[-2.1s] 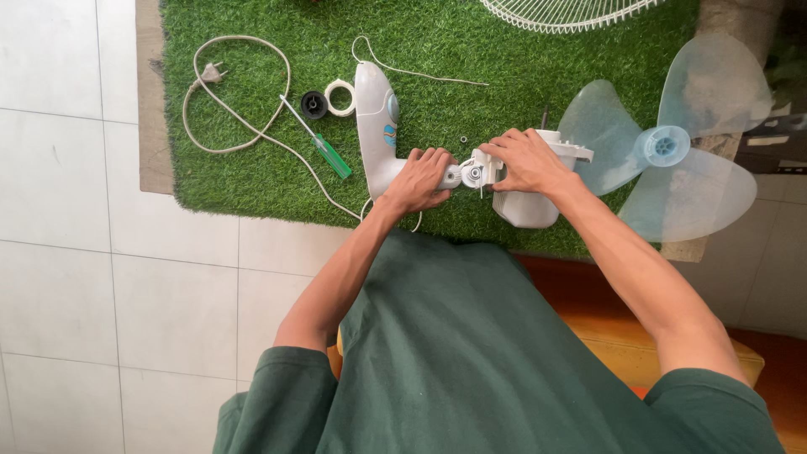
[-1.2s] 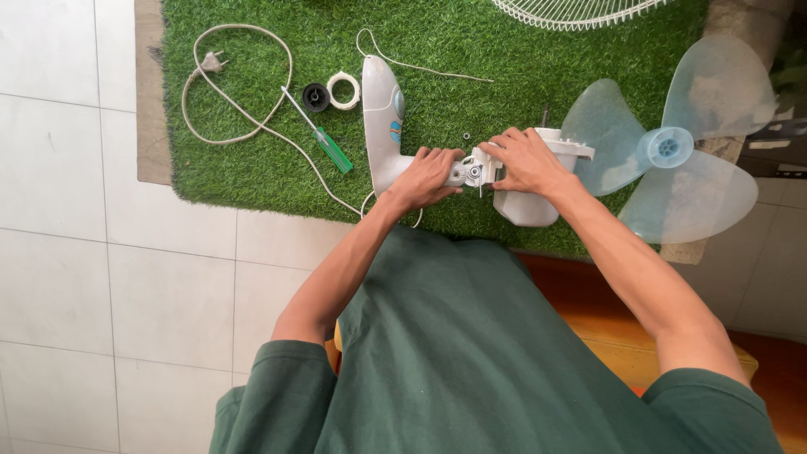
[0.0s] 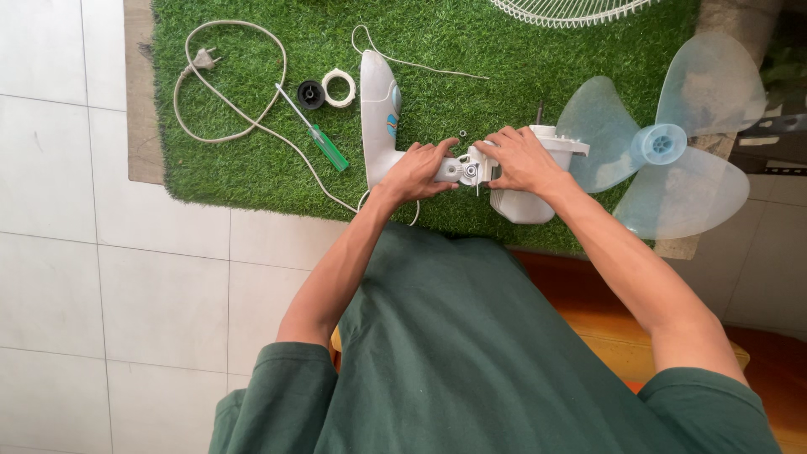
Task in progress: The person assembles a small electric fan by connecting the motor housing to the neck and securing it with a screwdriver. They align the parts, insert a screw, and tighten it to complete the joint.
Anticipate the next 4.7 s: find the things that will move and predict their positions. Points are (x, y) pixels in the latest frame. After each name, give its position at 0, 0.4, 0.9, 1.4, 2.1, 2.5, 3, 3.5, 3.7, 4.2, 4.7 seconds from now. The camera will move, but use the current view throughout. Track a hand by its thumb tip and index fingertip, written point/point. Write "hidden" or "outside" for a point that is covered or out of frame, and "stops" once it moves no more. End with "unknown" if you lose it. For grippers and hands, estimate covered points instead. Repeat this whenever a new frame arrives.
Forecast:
white fan motor housing: (527, 182) (526, 182) (529, 178) (529, 176) (532, 179) (564, 168) (584, 153) (590, 154) (583, 154) (580, 145) (584, 140)
white fan neck and control base: (381, 132) (382, 132) (382, 134) (389, 134) (388, 135) (387, 132) (397, 133) (401, 137) stops
left hand: (456, 189)/(455, 140) (455, 189)/(455, 140) (455, 191)/(456, 148) (444, 201)/(439, 164) (447, 200)/(441, 167) (461, 189)/(457, 151) (476, 183)/(467, 144) (489, 182)/(474, 140) (490, 182)/(475, 140) (489, 175)/(469, 143) (471, 145)/(474, 136)
right hand: (491, 190)/(478, 144) (489, 190)/(478, 144) (486, 181)/(493, 129) (542, 181)/(564, 169) (531, 181)/(558, 156) (557, 183)/(597, 144) (559, 189)/(619, 140) (554, 210)/(614, 149) (547, 205)/(615, 136) (545, 202)/(608, 128) (549, 191)/(612, 120)

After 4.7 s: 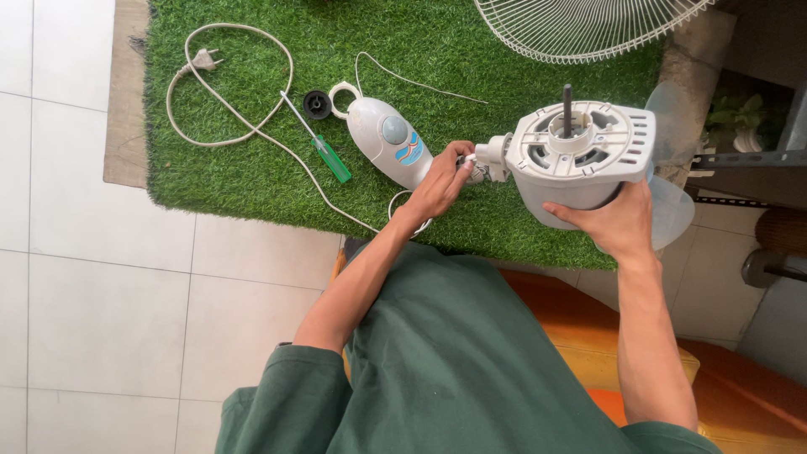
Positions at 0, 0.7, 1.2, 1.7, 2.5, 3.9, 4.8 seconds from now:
white fan motor housing: (577, 161) (555, 146) (554, 147) (535, 127) (531, 127) (549, 205) (527, 210)
left hand: (468, 161)/(468, 153) (468, 180)/(465, 150) (477, 171)/(474, 150) (480, 170)/(465, 142) (485, 187)/(479, 146) (465, 217)/(460, 186) (451, 225)/(458, 191)
right hand: (546, 205)/(601, 145) (536, 205)/(591, 119) (534, 202)/(587, 114) (524, 184)/(571, 95) (526, 180)/(569, 93) (557, 211)/(574, 176) (535, 220)/(548, 190)

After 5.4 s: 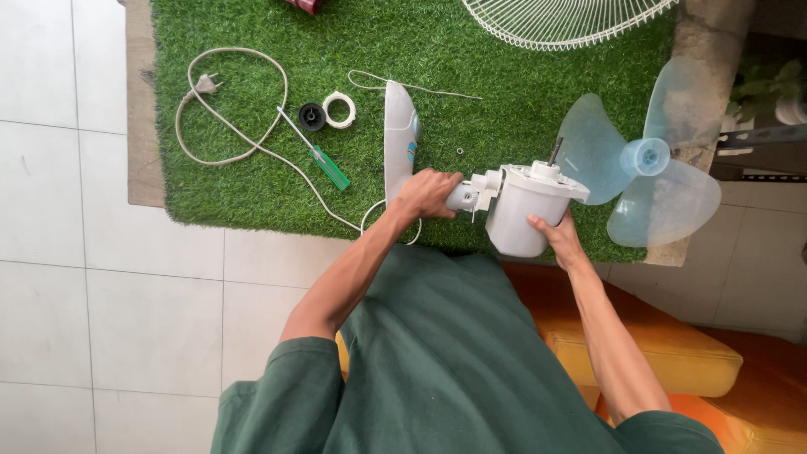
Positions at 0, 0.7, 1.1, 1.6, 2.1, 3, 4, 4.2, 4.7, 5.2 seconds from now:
white fan motor housing: (527, 208) (530, 207) (547, 196) (556, 193) (563, 199) (577, 195) (574, 192) (574, 192) (574, 191) (570, 198)
left hand: (452, 212)/(452, 185) (450, 225)/(453, 191) (452, 221)/(458, 180) (455, 222)/(462, 184) (461, 221)/(467, 187) (465, 212)/(465, 176) (465, 200)/(465, 167) stops
right hand: (531, 220)/(551, 191) (531, 217)/(551, 182) (537, 217)/(572, 170) (546, 215)/(586, 165) (556, 213)/(592, 169) (570, 212)/(610, 166) (564, 212)/(605, 165) (565, 212)/(605, 165) (566, 211)/(608, 166) (557, 217)/(603, 175)

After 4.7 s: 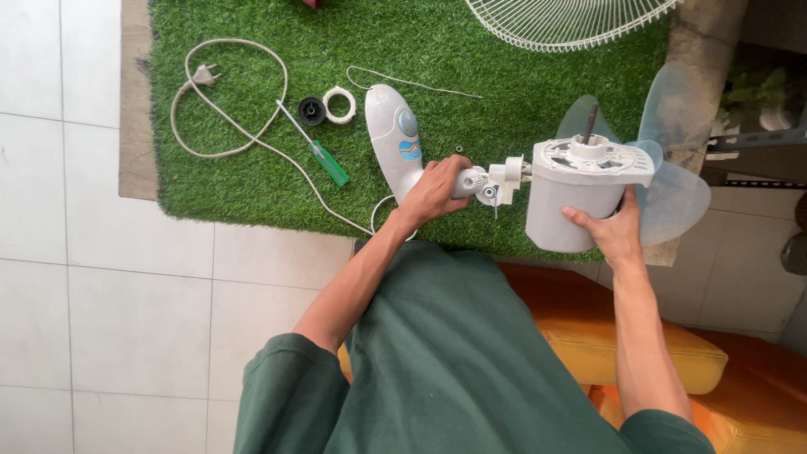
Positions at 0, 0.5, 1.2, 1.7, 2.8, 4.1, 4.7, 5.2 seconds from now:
white fan motor housing: (576, 192) (572, 199) (565, 205) (565, 204) (565, 195) (554, 193) (542, 211) (538, 211)
left hand: (468, 200)/(467, 168) (471, 200)/(469, 163) (486, 217)/(475, 165) (483, 213)/(476, 164) (485, 206)/(472, 166) (475, 203)/(475, 167) (476, 209)/(469, 168) (463, 211)/(474, 172)
right hand: (569, 211)/(609, 168) (560, 217)/(604, 176) (552, 224)/(600, 184) (552, 223)/(598, 184) (542, 215)/(596, 181) (534, 214)/(589, 183) (534, 226)/(569, 195) (531, 225)/(566, 195)

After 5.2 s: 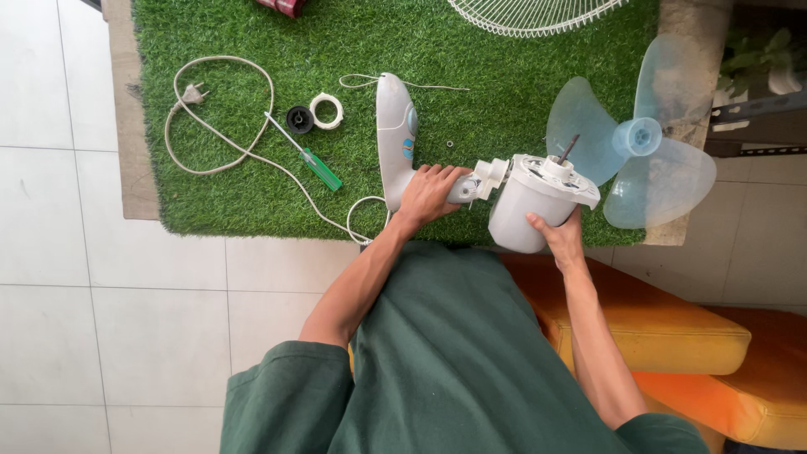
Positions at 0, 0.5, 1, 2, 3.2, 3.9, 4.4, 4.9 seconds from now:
white fan motor housing: (535, 203) (526, 202) (524, 201) (525, 194) (507, 207) (506, 208) (504, 213) (502, 214)
left hand: (459, 209)/(466, 170) (457, 201)/(457, 170) (454, 203)/(454, 168) (452, 198)/(453, 163) (448, 190)/(445, 164) (446, 199)/(444, 170) (401, 180)/(375, 150) (392, 162)/(374, 155)
right hand: (528, 218)/(564, 185) (523, 219)/(551, 187) (526, 219)/(550, 181) (522, 210)/(546, 178) (517, 212)/(532, 196) (516, 215)/(528, 196) (514, 221)/(524, 199) (510, 221)/(517, 193)

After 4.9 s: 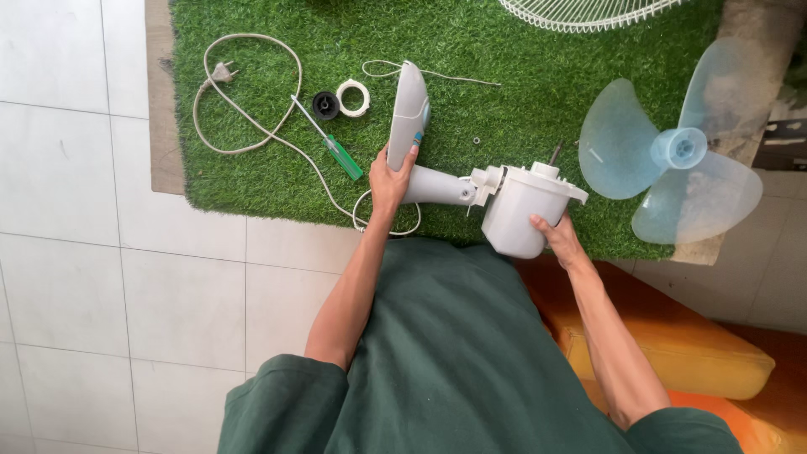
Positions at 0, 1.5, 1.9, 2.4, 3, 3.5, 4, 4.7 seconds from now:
white fan motor housing: (525, 211) (523, 202) (522, 202) (522, 199) (535, 162) (525, 173) (539, 162) (536, 164)
white fan neck and control base: (405, 141) (401, 135) (400, 135) (393, 126) (365, 136) (361, 162) (371, 130) (375, 131)
left hand: (415, 148)/(397, 140) (467, 203)/(463, 155) (473, 195)/(464, 158) (466, 191)/(470, 160) (462, 175)/(467, 140) (447, 176)/(456, 153) (460, 166)/(466, 130) (461, 164)/(467, 133)
right hand: (532, 219)/(543, 190) (540, 207)/(564, 195) (536, 206)/(561, 191) (527, 211)/(560, 187) (513, 201)/(534, 166) (524, 188)/(561, 148) (516, 193)/(542, 159) (577, 199)/(587, 187)

